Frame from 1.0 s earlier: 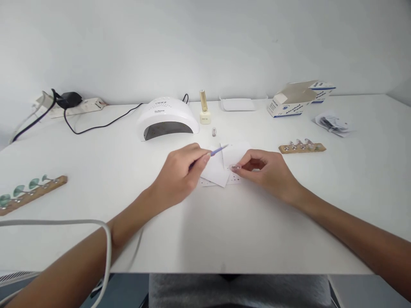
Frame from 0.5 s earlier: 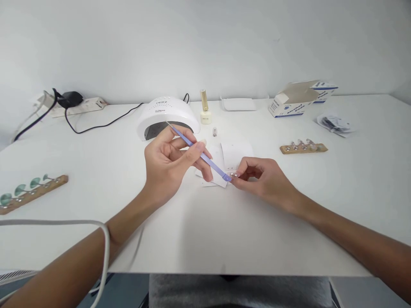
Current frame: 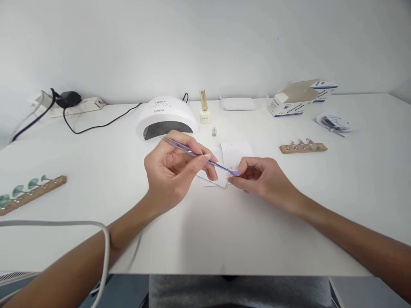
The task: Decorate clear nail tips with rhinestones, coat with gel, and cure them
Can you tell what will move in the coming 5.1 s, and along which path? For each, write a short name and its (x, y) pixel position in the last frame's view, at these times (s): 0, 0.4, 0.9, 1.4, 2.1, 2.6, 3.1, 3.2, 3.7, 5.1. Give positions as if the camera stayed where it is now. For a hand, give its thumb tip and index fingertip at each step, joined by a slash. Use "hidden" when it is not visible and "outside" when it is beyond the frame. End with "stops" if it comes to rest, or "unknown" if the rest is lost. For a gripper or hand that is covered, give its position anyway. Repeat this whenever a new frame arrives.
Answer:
purple tweezers: (200, 157) (200, 156) (200, 157) (194, 156) (196, 162) (196, 162) (199, 164) (199, 164) (184, 143) (187, 171)
clear nail tip on small stand: (234, 174) (234, 172) (234, 173) (235, 172) (235, 172) (235, 171) (235, 173) (235, 173) (231, 192) (237, 234)
left hand: (212, 159)/(201, 156) (207, 154)/(201, 153) (209, 158)/(199, 154) (204, 155)/(198, 152) (214, 164)/(206, 160) (213, 164)/(207, 160) (212, 167)/(212, 163) (212, 168)/(212, 162) (190, 137)/(186, 139) (202, 144)/(207, 138)
right hand: (230, 180)/(244, 182) (230, 179)/(244, 181) (230, 181)/(244, 182) (230, 178)/(243, 179) (230, 181)/(245, 181) (231, 179)/(245, 180) (228, 178)/(243, 183) (228, 180)/(243, 183) (227, 196)/(228, 194) (239, 158)/(246, 139)

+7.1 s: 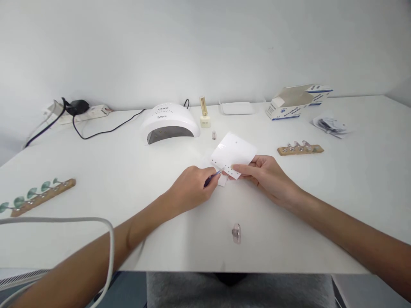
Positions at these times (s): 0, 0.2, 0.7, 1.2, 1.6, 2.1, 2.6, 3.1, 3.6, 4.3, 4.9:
purple tweezers: (208, 180) (208, 179) (209, 180) (209, 180) (210, 180) (211, 181) (211, 180) (211, 180) (207, 178) (201, 173) (202, 174)
left hand: (218, 176)/(206, 186) (217, 175)/(205, 185) (217, 176)/(206, 186) (218, 176)/(209, 186) (218, 176)/(210, 187) (218, 176)/(213, 186) (219, 176)/(216, 185) (218, 176)/(207, 186) (215, 173)/(206, 184) (209, 167)/(202, 179) (211, 167)/(204, 179)
right hand: (233, 167)/(235, 169) (233, 167)/(235, 170) (233, 168)/(238, 171) (233, 168)/(240, 171) (233, 168)/(241, 171) (233, 168)/(244, 172) (232, 169)/(244, 172) (233, 168)/(249, 176) (239, 155)/(244, 160) (257, 236)/(231, 218) (240, 250)/(222, 228)

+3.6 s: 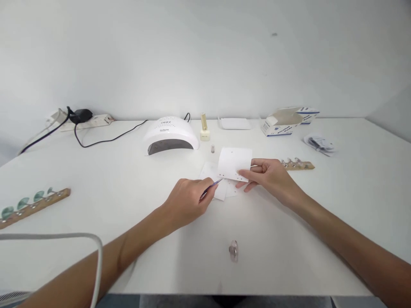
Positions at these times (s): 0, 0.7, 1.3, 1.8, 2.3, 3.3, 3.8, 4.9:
purple tweezers: (205, 192) (200, 186) (201, 187) (208, 187) (198, 189) (197, 192) (194, 166) (199, 178)
clear nail tip on small stand: (234, 250) (234, 250) (234, 250) (230, 219) (230, 192) stops
left hand: (213, 186)/(205, 197) (208, 181)/(201, 192) (210, 181)/(203, 193) (214, 186)/(208, 197) (216, 189)/(211, 195) (218, 193)/(210, 199) (203, 164)/(200, 164) (201, 175)/(201, 169)
right hand: (237, 170)/(242, 175) (255, 254)/(229, 234) (238, 269)/(220, 244) (227, 223)/(228, 222) (228, 195)/(228, 193) (231, 192)/(226, 194) (227, 196)/(228, 196) (226, 194)/(228, 196)

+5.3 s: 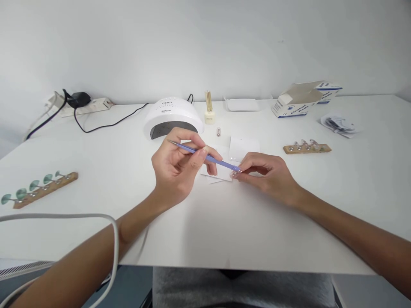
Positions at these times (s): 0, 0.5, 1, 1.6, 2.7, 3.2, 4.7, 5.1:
purple tweezers: (206, 157) (203, 154) (199, 152) (195, 146) (198, 153) (193, 186) (196, 154) (207, 168)
clear nail tip on small stand: (236, 174) (239, 172) (241, 169) (235, 211) (239, 226) stops
white rhinestone sticker sheet: (245, 147) (245, 147) (245, 147) (245, 147) (245, 147) (244, 149) (232, 158) (238, 151)
left hand: (206, 151)/(205, 146) (206, 150)/(201, 146) (203, 148)/(199, 143) (199, 140)/(192, 138) (204, 144)/(200, 141) (218, 153)/(222, 153) (212, 149)/(211, 158) (222, 163)/(218, 169)
right hand: (234, 176)/(238, 178) (236, 173)/(238, 175) (241, 169)/(240, 168) (234, 217)/(230, 215) (246, 168)/(242, 168) (250, 151)/(255, 133) (242, 163)/(240, 169) (243, 155)/(251, 167)

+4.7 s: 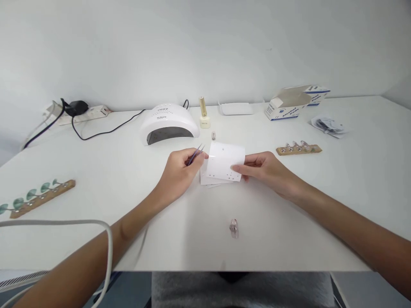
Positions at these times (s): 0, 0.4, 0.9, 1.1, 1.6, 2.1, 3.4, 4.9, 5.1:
purple tweezers: (191, 159) (201, 172) (209, 179) stops
white rhinestone sticker sheet: (225, 162) (231, 155) (230, 157) (229, 157) (229, 159) (228, 158) (232, 152) (233, 148) (233, 149)
left hand: (206, 153)/(206, 162) (216, 167)/(212, 173) (220, 177)/(217, 183) (221, 177)/(218, 183) (221, 177)/(217, 183) (222, 176)/(217, 182) (218, 173)/(213, 180) stops
right hand: (235, 166)/(233, 172) (235, 158)/(244, 170) (234, 161)/(244, 176) (234, 162)/(244, 177) (232, 162)/(242, 178) (233, 161)/(240, 177) (237, 156)/(245, 173) (234, 162)/(242, 179) (233, 163)/(242, 180)

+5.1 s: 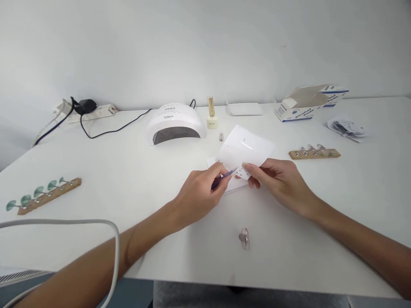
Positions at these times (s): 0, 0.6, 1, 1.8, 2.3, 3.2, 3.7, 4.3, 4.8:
purple tweezers: (217, 181) (212, 177) (212, 178) (212, 180) (208, 183) (208, 183) (207, 183) (205, 175) (196, 152)
clear nail tip on small stand: (244, 238) (244, 238) (244, 237) (242, 178) (242, 176) (243, 175) (243, 174) (244, 171) (242, 177)
left hand: (228, 178)/(224, 184) (222, 176)/(226, 177) (225, 177)/(227, 178) (226, 176)/(227, 180) (228, 180)/(228, 185) (228, 181)/(228, 185) (226, 180)/(227, 186) (222, 171)/(224, 174) (203, 137)/(194, 144)
right hand: (245, 167)/(254, 185) (258, 204)/(248, 197) (244, 249)/(236, 240) (240, 182)/(241, 177) (242, 177)/(243, 174) (242, 176)/(243, 174) (244, 175)/(243, 173) (244, 172)/(244, 170) (240, 177)/(242, 176)

